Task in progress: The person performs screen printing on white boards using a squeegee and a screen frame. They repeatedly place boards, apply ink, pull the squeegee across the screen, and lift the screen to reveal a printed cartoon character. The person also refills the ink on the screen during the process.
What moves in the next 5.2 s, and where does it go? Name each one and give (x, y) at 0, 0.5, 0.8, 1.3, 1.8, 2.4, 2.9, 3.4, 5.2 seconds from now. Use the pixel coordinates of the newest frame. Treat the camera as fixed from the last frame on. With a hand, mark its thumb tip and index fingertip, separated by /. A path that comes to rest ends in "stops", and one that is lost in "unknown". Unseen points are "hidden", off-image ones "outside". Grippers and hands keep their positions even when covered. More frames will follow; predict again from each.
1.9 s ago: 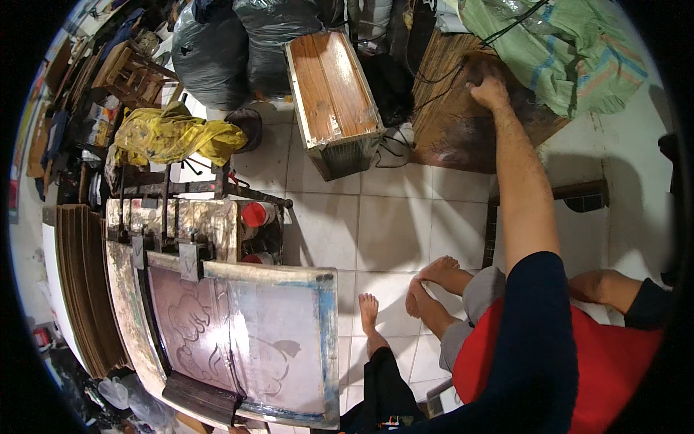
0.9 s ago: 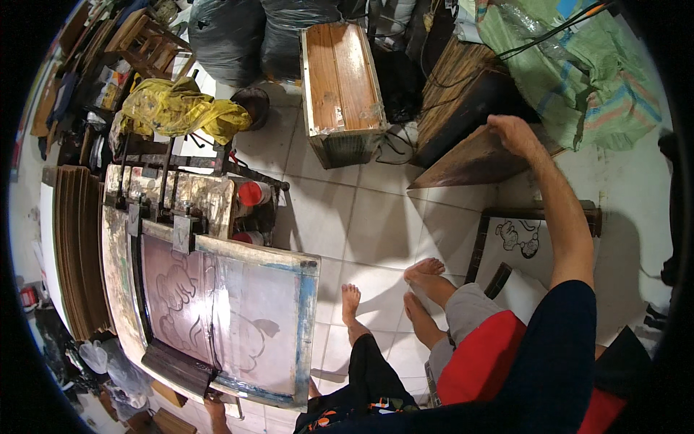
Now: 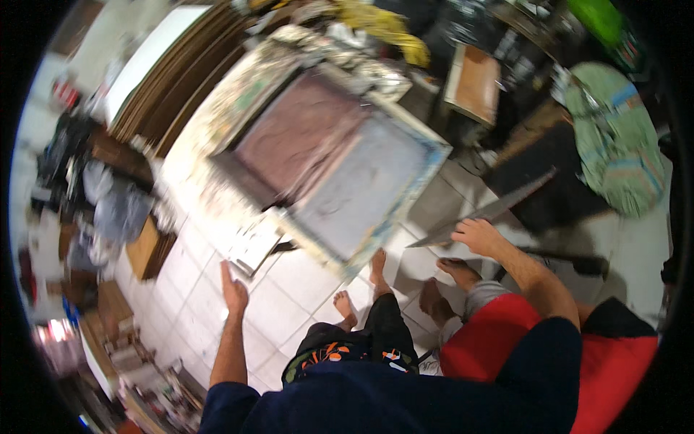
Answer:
stained brown wooden board: (483, 212) (313, 311) (151, 306) (130, 209) (158, 189) (190, 180) (211, 197) (211, 197) (277, 163)
hinged screen printing frame: (334, 168) (334, 168) (334, 168) (334, 168) (353, 149) (353, 172) (335, 181) (253, 198) hidden
ink-stained squeegee: (247, 180) (247, 180) (247, 180) (247, 180) (247, 180) (247, 180) (247, 180) (265, 217) hidden
left hand: (235, 283)/(222, 262) (290, 386)/(293, 386) (254, 347)/(267, 349) (120, 305)/(128, 296) (105, 264)/(114, 265) (123, 198)/(131, 207) (194, 184)/(217, 182) (185, 170)/(218, 181) (181, 170)/(177, 166)
right hand: (467, 242)/(456, 240) (341, 309)/(325, 307) (204, 210)/(203, 193) (229, 216)/(233, 209) (372, 234)/(368, 235) (397, 284)/(388, 273) (378, 283)/(365, 277) (218, 217)/(235, 212) unknown

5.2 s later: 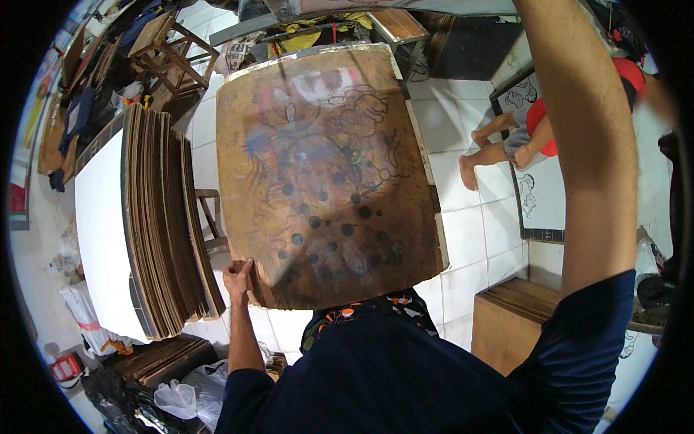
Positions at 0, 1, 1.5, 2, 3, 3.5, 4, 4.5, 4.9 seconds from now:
stained brown wooden board: (325, 179) (288, 194) stops
hinged screen printing frame: hidden (401, 134) (399, 130) (394, 131) (393, 130) (381, 140) (378, 131) stops
ink-stained squeegee: hidden (379, 214) (380, 214) (385, 206) (381, 209) (380, 174) (371, 150) (358, 102) (354, 83)
left hand: (248, 260)/(237, 266) (326, 237)/(338, 235) (326, 255)/(300, 244) (333, 252)/(290, 235) (337, 237)/(303, 220) (350, 231)/(305, 205) (349, 235)/(307, 213) stops

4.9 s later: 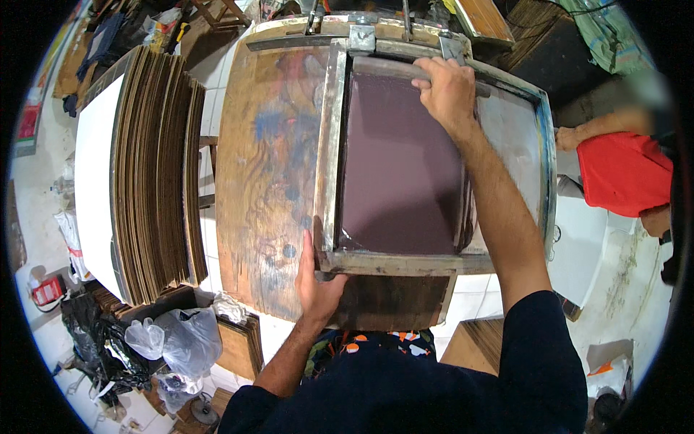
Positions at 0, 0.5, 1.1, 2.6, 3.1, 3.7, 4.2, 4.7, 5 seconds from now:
stained brown wooden board: (293, 190) (293, 190) (339, 185) hidden hidden hidden hidden hidden hidden
hinged screen printing frame: (436, 163) (452, 182) (595, 5) outside outside hidden hidden outside (581, 12)
ink-stained squeegee: (418, 74) (422, 262) hidden hidden hidden hidden hidden hidden hidden
board with white fabric: (95, 184) (95, 184) (95, 184) (98, 192) (170, 202) (274, 193) (339, 187) stops
left hand: (350, 269)/(304, 231) (357, 269)/(296, 216) (224, 210)/(224, 218) (136, 282)/(129, 259) (142, 303)/(148, 310) (183, 284)/(192, 286) (247, 268)/(230, 264) (243, 262)/(224, 258) (244, 258)/(225, 255)
right hand: (419, 85)/(417, 67) (410, 278)/(424, 260) unknown

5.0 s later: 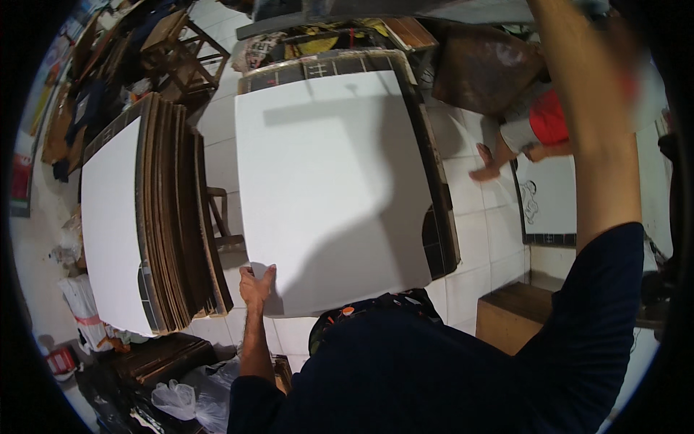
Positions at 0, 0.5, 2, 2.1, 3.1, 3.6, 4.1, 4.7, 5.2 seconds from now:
hinged screen printing frame: (445, 9) (436, 63) (406, 146) (406, 145) (410, 140) (410, 139) (404, 139) (404, 139) (411, 136)
ink-stained squeegee: hidden (447, 36) (375, 107) (378, 115) (403, 197) (402, 181) (374, 84) (374, 83) (408, 199)
board with white fabric: (336, 190) (321, 182) stops
left hand: (272, 267)/(252, 272) (334, 177)/(328, 154) (371, 242)/(334, 212) (371, 243)/(334, 212) (362, 230)/(333, 199) (360, 226)/(326, 198) (356, 235)/(327, 206) (359, 237)/(329, 209) (365, 220)/(335, 190)
right hand: outside (422, 49)/(453, 40) (376, 113)/(374, 102) (380, 123)/(377, 111) (408, 204)/(399, 193) (402, 183)/(400, 172) (372, 88)/(369, 76) (375, 90)/(370, 81) (411, 208)/(408, 190)

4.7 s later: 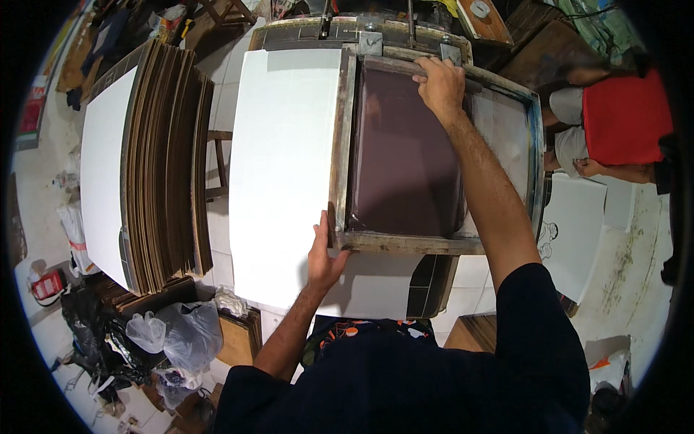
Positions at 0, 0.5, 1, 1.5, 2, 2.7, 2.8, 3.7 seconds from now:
hinged screen printing frame: (436, 154) (443, 170) (532, 42) outside outside outside outside outside
ink-stained squeegee: (421, 72) (410, 243) hidden hidden hidden hidden hidden hidden
board with white fabric: (106, 174) (106, 174) (106, 174) (111, 172) (136, 194) (218, 188) (240, 187) (353, 171)
left hand: (347, 249)/(321, 213) (355, 243)/(328, 203) (202, 196)/(158, 147) (143, 272)/(137, 261) (164, 278)/(152, 260) (161, 306)/(171, 306) (168, 301)/(178, 302) (257, 260)/(238, 255)
right hand: (420, 80)/(417, 67) (411, 251)/(414, 233) (560, 9)/(611, 40) unknown

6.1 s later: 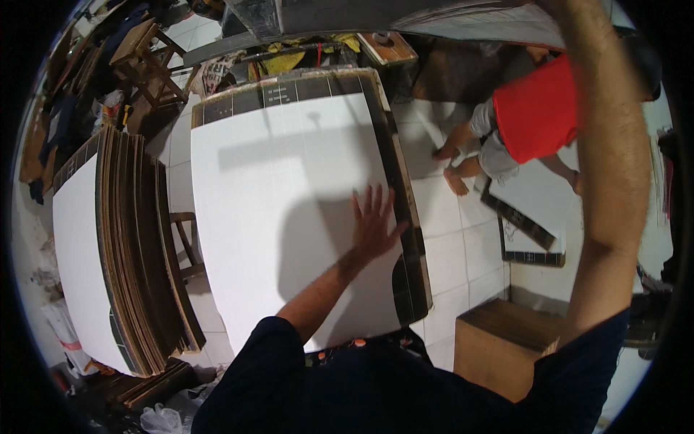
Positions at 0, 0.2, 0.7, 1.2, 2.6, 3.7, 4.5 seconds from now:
hinged screen printing frame: (418, 20) (400, 89) (386, 190) (417, 248) stops
ink-stained squeegee: hidden hidden (370, 248) (386, 265) stops
board with white fabric: (304, 212) (270, 245) stops
white bucket of dark ink: hidden hidden hidden hidden (323, 292) (495, 292) (381, 162)
green ink spatula: hidden hidden hidden hidden hidden (520, 270) (405, 174)
left hand: (406, 220)/(392, 187) (365, 228)/(341, 183) (296, 263)/(331, 266) (354, 344)/(351, 352) (303, 291)/(297, 285) (460, 303)/(448, 309) (354, 176)/(345, 184)
right hand: outside (384, 82)/(434, 46) (357, 260)/(364, 242) (460, 291)/(470, 285) (371, 300)/(372, 294) (540, 272)/(548, 271) (411, 165)/(422, 179)

